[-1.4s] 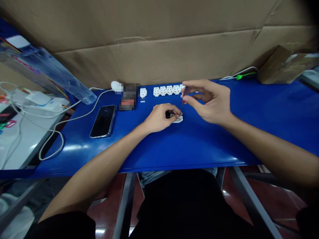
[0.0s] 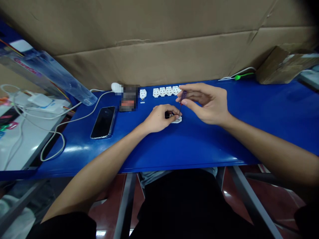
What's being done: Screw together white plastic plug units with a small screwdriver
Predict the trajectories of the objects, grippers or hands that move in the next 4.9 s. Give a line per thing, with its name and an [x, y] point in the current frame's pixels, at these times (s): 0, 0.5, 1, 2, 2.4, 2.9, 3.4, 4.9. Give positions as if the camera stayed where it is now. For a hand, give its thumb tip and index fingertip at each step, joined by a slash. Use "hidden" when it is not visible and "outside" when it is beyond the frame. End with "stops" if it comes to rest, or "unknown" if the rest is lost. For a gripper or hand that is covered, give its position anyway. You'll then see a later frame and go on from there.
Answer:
left hand: [179, 116]/[181, 117] [176, 111]/[177, 112] [150, 100]/[152, 100] [164, 101]/[167, 98] [178, 122]/[181, 117] [180, 122]/[181, 117] [180, 123]/[179, 117] [180, 121]/[179, 120]
right hand: [181, 104]/[179, 87] [189, 96]/[187, 82] [185, 98]/[185, 86] [184, 103]/[182, 90] [182, 105]/[181, 92] [179, 105]/[182, 95] [180, 100]/[180, 93] [180, 102]/[179, 85]

